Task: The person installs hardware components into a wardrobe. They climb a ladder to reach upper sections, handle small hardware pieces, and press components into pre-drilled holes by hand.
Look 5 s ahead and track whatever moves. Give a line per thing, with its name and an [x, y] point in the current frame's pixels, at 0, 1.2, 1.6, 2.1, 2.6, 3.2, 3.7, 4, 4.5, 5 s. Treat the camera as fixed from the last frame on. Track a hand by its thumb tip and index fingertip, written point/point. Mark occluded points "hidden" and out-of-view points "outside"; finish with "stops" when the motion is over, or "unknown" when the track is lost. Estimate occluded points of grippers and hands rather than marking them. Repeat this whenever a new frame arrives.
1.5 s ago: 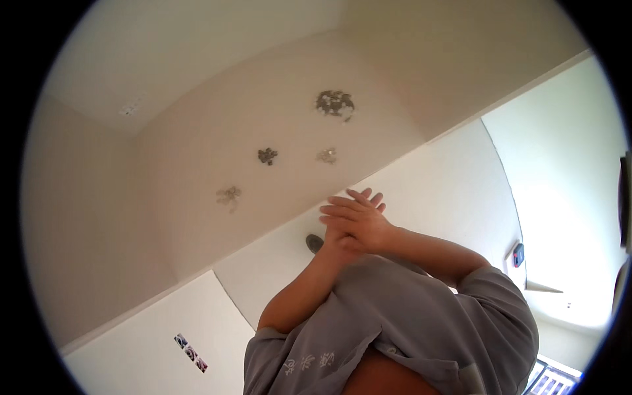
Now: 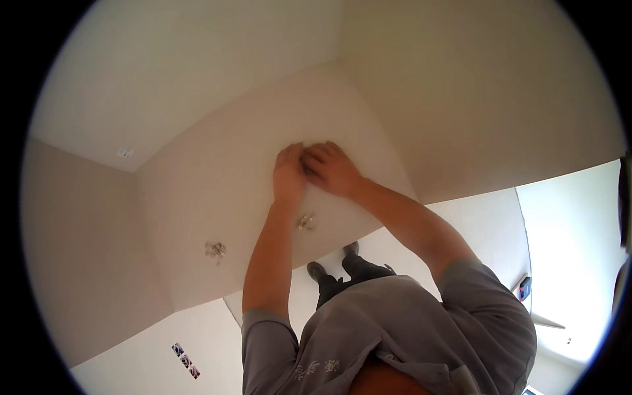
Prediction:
small clear plastic zip bag: hidden [331, 182] [339, 234] [338, 259] [330, 257] [311, 290] [302, 313] [298, 308] [290, 299] [300, 277]
large pile of dark and white hardware fittings: [309, 163] hidden [308, 171] [308, 171] [308, 171] [308, 171] [308, 171] [306, 167] [309, 171] [333, 183]
left hand: [298, 163]/[298, 147] [297, 175]/[304, 162] [308, 229]/[317, 222] [323, 265]/[328, 254] [315, 266]/[323, 239] [325, 293]/[307, 264] [319, 312]/[293, 293] [314, 312]/[293, 290] [306, 301]/[282, 280] [315, 283]/[294, 257]
right hand: [310, 176]/[305, 161] [367, 187]/[367, 186] [366, 226]/[367, 224] [360, 244]/[361, 240] [342, 252]/[347, 250] [318, 278]/[319, 271] [330, 226]/[335, 200] [314, 189]/[308, 146] [310, 177]/[313, 164] [329, 184]/[334, 177]

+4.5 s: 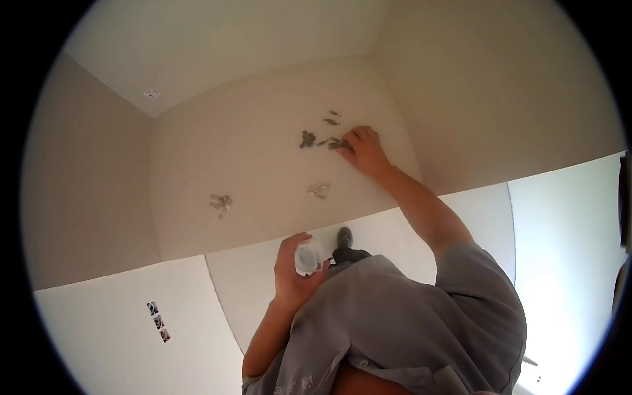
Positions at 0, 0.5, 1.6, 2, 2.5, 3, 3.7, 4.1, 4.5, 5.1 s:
small clear plastic zip bag: [309, 258] [324, 236] [348, 226] [367, 170] [376, 154] [374, 154] [328, 159] [360, 239] [367, 227] [367, 218]
large pile of dark and white hardware fittings: [341, 145] [362, 159] [383, 152] [399, 138] [387, 141] [380, 140] [378, 167] [362, 239] [365, 229] [367, 215]
left hand: [324, 263]/[306, 235] [337, 245]/[323, 214] [358, 233]/[349, 203] [374, 179]/[363, 150] [387, 163]/[370, 137] [386, 156]/[371, 131] [350, 168]/[326, 142] [364, 248]/[361, 219] [374, 239]/[367, 217] [379, 223]/[375, 218]
right hand: [340, 151]/[345, 140] [357, 161]/[363, 155] [383, 126]/[380, 124] [396, 118]/[389, 116] [383, 121]/[378, 120] [375, 133]/[371, 126] [375, 164]/[385, 145] [365, 176]/[363, 166] [369, 196]/[365, 188] [373, 201]/[367, 203]

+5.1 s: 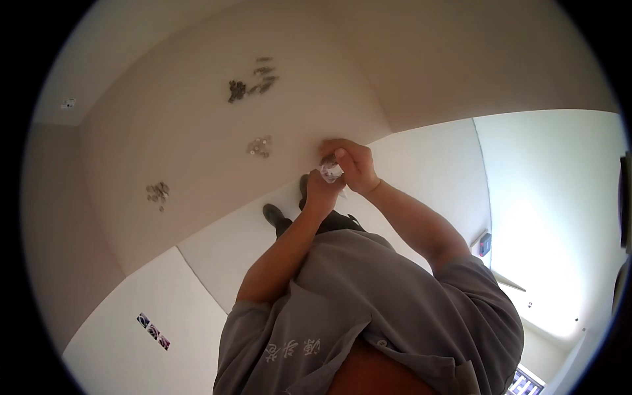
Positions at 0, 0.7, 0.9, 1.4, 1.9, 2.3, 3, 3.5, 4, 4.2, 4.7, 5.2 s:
small clear plastic zip bag: [331, 171] [322, 178] [324, 178] [306, 191] [319, 180] [321, 176] [321, 182] [327, 192] [311, 191] [307, 193] [320, 181] [317, 182]
large pile of dark and white hardware fittings: [331, 169] [324, 178] [322, 180] [304, 195] [317, 183] [321, 177] [320, 184] [315, 189] [309, 195] [306, 197] [319, 182] hidden
small pile of dark metal fittings: [236, 91] [236, 91] [236, 91] [236, 91] [236, 91] [236, 91] [236, 91] [236, 91] [236, 91] [233, 100] [274, 138] [320, 180]
left hand: [346, 174]/[340, 170] [340, 180]/[334, 170] [334, 188]/[324, 171] [318, 200]/[301, 179] [331, 185]/[315, 165] [336, 183]/[324, 166] [335, 187]/[320, 169] [337, 200]/[327, 174] [323, 201]/[309, 178] [319, 199]/[303, 177] [332, 187]/[317, 166] [332, 189]/[320, 170]
right hand: [336, 152]/[328, 155] [328, 169]/[321, 164] [322, 140]/[316, 128] [246, 95]/[247, 74] [300, 138]/[292, 131] [319, 160]/[308, 153] [329, 156]/[318, 150] [325, 147]/[312, 147] [255, 108]/[252, 92] [222, 105]/[218, 95] [304, 154]/[295, 151] [325, 176]/[315, 170]

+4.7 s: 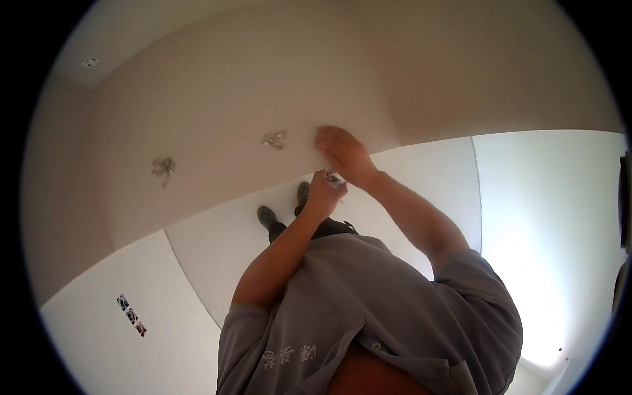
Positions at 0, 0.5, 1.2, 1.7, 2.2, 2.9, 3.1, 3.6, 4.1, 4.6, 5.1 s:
small clear plastic zip bag: [335, 179] [332, 180] [342, 254] [369, 267] [344, 260] [353, 256] [382, 266] [413, 299] [427, 302] [468, 267] [487, 248]
small pile of dark metal fittings: [297, 132] [335, 178] [336, 253] [364, 267] [345, 260] [349, 254] [376, 264] hidden hidden hidden hidden
single small metal fitting: hidden hidden hidden [330, 240] [330, 240] [376, 258] hidden hidden hidden hidden hidden
left hand: [346, 186]/[334, 165] [345, 188]/[336, 169] [347, 263]/[344, 243] [375, 275]/[376, 261] [343, 267]/[346, 254] [352, 262]/[358, 250] [381, 274]/[387, 261] [403, 304]/[411, 293] [425, 301]/[428, 297] [468, 264]/[468, 262] [487, 247]/[487, 245]
right hand: [328, 149]/[320, 145] [345, 173]/[337, 165] [338, 267]/[348, 249] [369, 279]/[374, 266] [330, 248]/[328, 250] [373, 258]/[373, 255] [396, 276]/[399, 271] [417, 312]/[420, 311] [432, 308]/[434, 309] [470, 274]/[472, 273] [487, 251]/[489, 250]

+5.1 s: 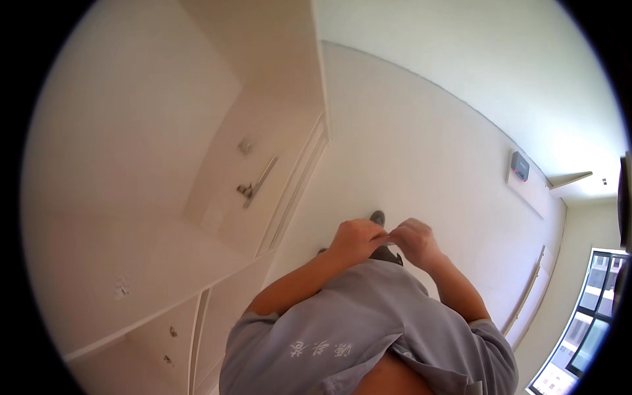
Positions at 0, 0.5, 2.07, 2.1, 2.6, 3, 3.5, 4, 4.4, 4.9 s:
small clear plastic zip bag: [387, 237] [449, 133] outside outside outside outside outside [150, 6] [145, 6] [137, 12]
left hand: [385, 238]/[381, 235] [431, 146]/[431, 142] outside outside outside outside/[189, 3] [171, 4]/[173, 4] [150, 9]/[152, 9] [147, 9]/[149, 8] [139, 15]/[140, 14]
right hand: [394, 239]/[395, 236] [443, 150]/[446, 147] outside outside outside outside/[196, 2] [171, 5]/[172, 7] [152, 11]/[153, 13] [147, 10]/[149, 12] [140, 15]/[141, 17]

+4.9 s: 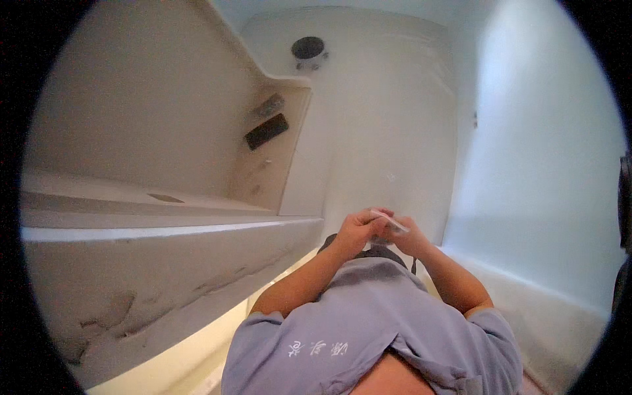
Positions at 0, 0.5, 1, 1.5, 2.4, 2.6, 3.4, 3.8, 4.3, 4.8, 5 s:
small clear plastic zip bag: [386, 227] [319, 130] [271, 96] [266, 91] [266, 91] [266, 91] [266, 91] [266, 91] [266, 91] hidden hidden
handful of small silver screws: [263, 175] [263, 175] [263, 175] [259, 186] hidden hidden [303, 196] [341, 233] [330, 346] hidden hidden
black smartphone: [267, 131] [267, 131] [267, 131] [267, 131] [267, 131] [267, 131] [263, 136] [280, 142] [347, 182] [293, 292] [259, 331]
left hand: [382, 220]/[389, 221] [315, 144]/[310, 139] [297, 203]/[302, 201] [307, 202]/[311, 195] [287, 194]/[286, 185] [289, 192]/[286, 183] [297, 199]/[298, 192] [330, 231]/[336, 229] [320, 347]/[324, 345] [329, 381]/[329, 380] outside/[323, 393]
right hand: [377, 232]/[375, 228] [333, 127]/[336, 128] [283, 100]/[285, 102] [260, 190]/[246, 179] [293, 188]/[289, 190] [277, 187]/[270, 189] [274, 136]/[259, 126] [293, 144]/[279, 132] [353, 189]/[339, 175] [297, 297]/[284, 287] [264, 335]/[253, 328]

